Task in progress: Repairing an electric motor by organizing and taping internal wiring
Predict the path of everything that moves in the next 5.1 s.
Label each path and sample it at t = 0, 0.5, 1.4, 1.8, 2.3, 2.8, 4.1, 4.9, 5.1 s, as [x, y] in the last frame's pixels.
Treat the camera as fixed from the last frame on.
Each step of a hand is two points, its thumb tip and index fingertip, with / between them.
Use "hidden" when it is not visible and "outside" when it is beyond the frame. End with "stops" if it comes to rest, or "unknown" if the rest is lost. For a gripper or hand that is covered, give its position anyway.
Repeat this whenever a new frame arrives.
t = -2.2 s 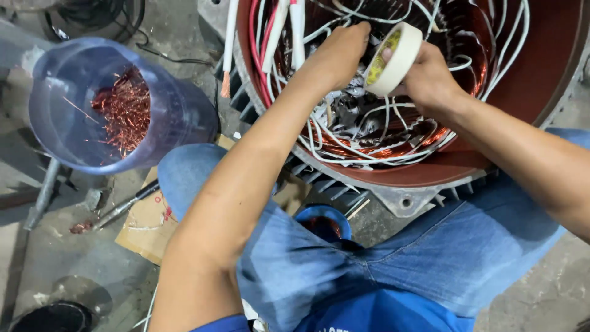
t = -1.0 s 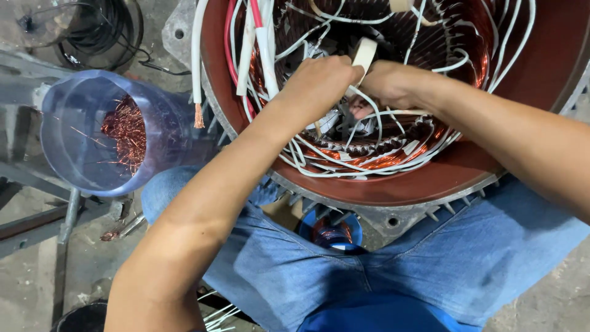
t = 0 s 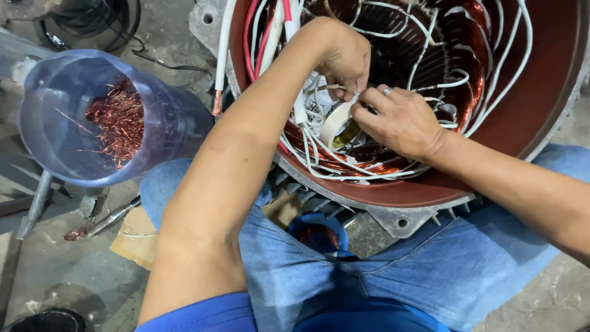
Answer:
roll of masking tape: [340, 127] [372, 98] [366, 59] [342, 110] [342, 115] [391, 64] [340, 111] [379, 71] [383, 60]
white sleeved wire with long splice: [355, 98] [359, 97] [365, 97] [360, 94] [358, 89] [354, 84] [357, 92] [365, 95] [367, 96]
left hand: [352, 89]/[357, 98] [341, 83]/[348, 81] [356, 89]/[380, 71] [350, 81]/[355, 94] [350, 80]/[358, 86] [342, 76]/[348, 84] [342, 82]/[349, 91] [333, 81]/[346, 87] [338, 85]/[344, 83]
right hand: [360, 111]/[359, 108] [374, 87]/[376, 75] [351, 85]/[348, 97] [377, 91]/[371, 88] [361, 102]/[360, 95] [367, 72]/[372, 67] [367, 110]/[350, 105] [365, 59]/[367, 57] [367, 50]/[370, 53]

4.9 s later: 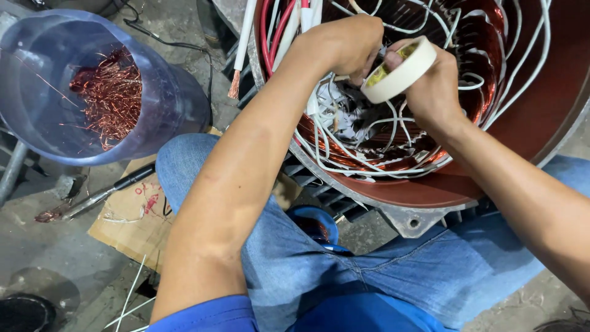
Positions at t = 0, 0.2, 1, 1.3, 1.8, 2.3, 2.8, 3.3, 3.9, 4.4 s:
roll of masking tape: [398, 70] [402, 59] [382, 73] [354, 109] [349, 126] [411, 95] [412, 63] [383, 67] [351, 117] [374, 123]
left hand: [347, 76]/[361, 83] [351, 80]/[358, 79] [361, 76]/[371, 84] [346, 76]/[354, 85] [356, 82]/[355, 93] [360, 83]/[361, 93] [362, 97]/[360, 83] [363, 83]/[362, 88] [360, 93]/[351, 96] [369, 89]/[363, 94]
right hand: [385, 56]/[388, 54] [387, 47]/[390, 50] [368, 90]/[360, 92] [392, 78]/[397, 66] [364, 114]/[355, 109] [415, 71]/[409, 66] [401, 77]/[395, 71] [381, 82]/[377, 77] [385, 124]/[389, 113] [379, 127]/[373, 132]

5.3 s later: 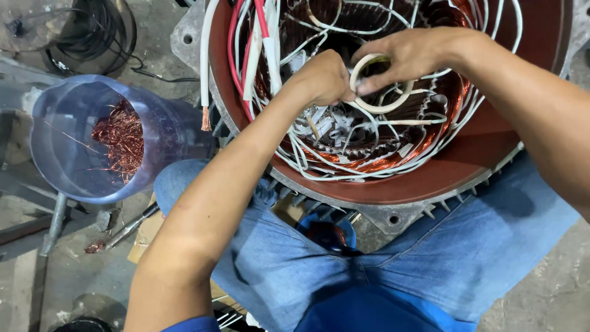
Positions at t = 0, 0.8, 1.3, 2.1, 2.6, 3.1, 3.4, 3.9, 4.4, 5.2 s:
roll of masking tape: [382, 83] [397, 102] [397, 100] [433, 311] [464, 300] stops
white sleeved wire with long splice: [355, 103] [354, 112] [355, 106] [350, 102] [351, 104] [353, 109] [357, 109] [358, 111] [358, 107] [337, 106]
left hand: [359, 100]/[352, 100] [357, 111]/[348, 106] [358, 102]/[353, 100] [352, 95]/[339, 91] [344, 97]/[340, 89] [343, 113]/[348, 106] [348, 109]/[347, 123] [350, 102]/[349, 114] [345, 96]/[348, 105] [317, 112]/[317, 109]
right hand: [359, 86]/[357, 59] [359, 111]/[365, 103] [361, 103]/[356, 101] [420, 316]/[406, 264] [353, 84]/[353, 98] [349, 108]/[352, 118] [350, 109]/[348, 116] [353, 103]/[353, 118] [348, 126]/[352, 112] [352, 102]/[347, 123]

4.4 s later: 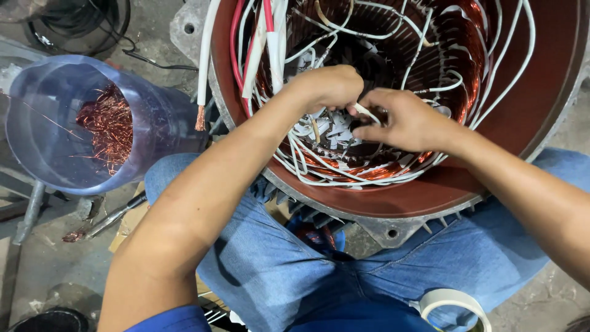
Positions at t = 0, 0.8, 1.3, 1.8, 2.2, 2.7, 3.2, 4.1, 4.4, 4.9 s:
white sleeved wire with long splice: [362, 110] [345, 106] [356, 104] [355, 110] [358, 118] [356, 126] [359, 122] [343, 111] [336, 113] [336, 112]
left hand: [350, 97]/[352, 106] [319, 112]/[319, 108] [334, 112]/[330, 109] [336, 116]/[335, 114] [342, 127]/[341, 125] [348, 134]/[351, 135] [349, 132]/[343, 129] [316, 118]/[314, 110] [321, 118]/[322, 121] [325, 115]/[326, 123]
right hand: [352, 129]/[356, 115] [358, 105]/[350, 126] [354, 122]/[358, 115] [361, 118]/[360, 119] [361, 128]/[359, 129] [357, 138]/[359, 142] [360, 132]/[362, 141] [352, 127]/[353, 133] [340, 127]/[361, 133] [346, 121]/[358, 128]

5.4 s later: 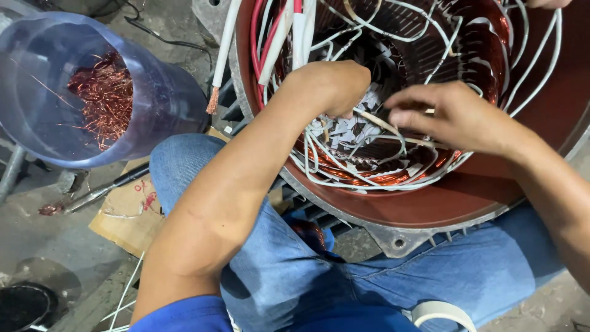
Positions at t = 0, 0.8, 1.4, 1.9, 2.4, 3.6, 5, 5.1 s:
white sleeved wire with long splice: [371, 117] [367, 112] [374, 117] [376, 118] [401, 125] [412, 117] outside outside
white sleeved wire loop: [474, 89] [474, 89] [474, 89] [474, 89] [474, 89] [474, 89] [446, 108] [446, 101]
left hand: [338, 114]/[342, 110] [355, 122]/[354, 116] [349, 124]/[347, 107] [359, 114]/[349, 120] [354, 16]/[362, 9] [313, 19]/[314, 25] [441, 120]/[429, 134] [436, 116]/[432, 123]
right hand: [392, 121]/[381, 106] [374, 123]/[380, 115] [393, 116]/[407, 104] [376, 128]/[391, 138] [480, 142]/[471, 106] [354, 83]/[353, 78] [455, 105]/[451, 97] [455, 101]/[450, 92]

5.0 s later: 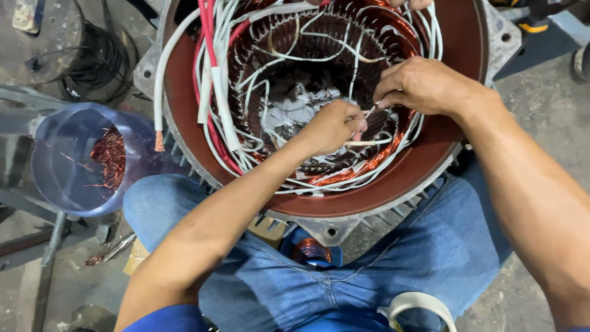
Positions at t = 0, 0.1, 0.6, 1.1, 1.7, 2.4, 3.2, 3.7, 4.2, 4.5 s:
roll of masking tape: [421, 315] [421, 315] [421, 315] [421, 315] [425, 319] [394, 82] [399, 93] [395, 119] [447, 87] [430, 96]
white sleeved wire loop: [371, 111] [370, 105] [372, 106] [374, 102] [372, 104] [369, 107] [369, 107] [379, 97] stops
left hand: [369, 121]/[362, 136] [364, 119]/[366, 126] [369, 111]/[369, 123] [359, 106]/[354, 112] [372, 188]/[363, 181] [325, 137]/[332, 137] [362, 116]/[364, 118] [363, 114]/[365, 113] [360, 116]/[378, 98] [377, 105]/[384, 103]
right hand: [380, 106]/[377, 100] [380, 102]/[375, 95] [379, 105]/[372, 102] [469, 207]/[448, 191] outside/[437, 331] [398, 115]/[420, 121] [404, 125]/[428, 123] [398, 139]/[427, 133] [449, 107]/[470, 117] [434, 118]/[452, 118]

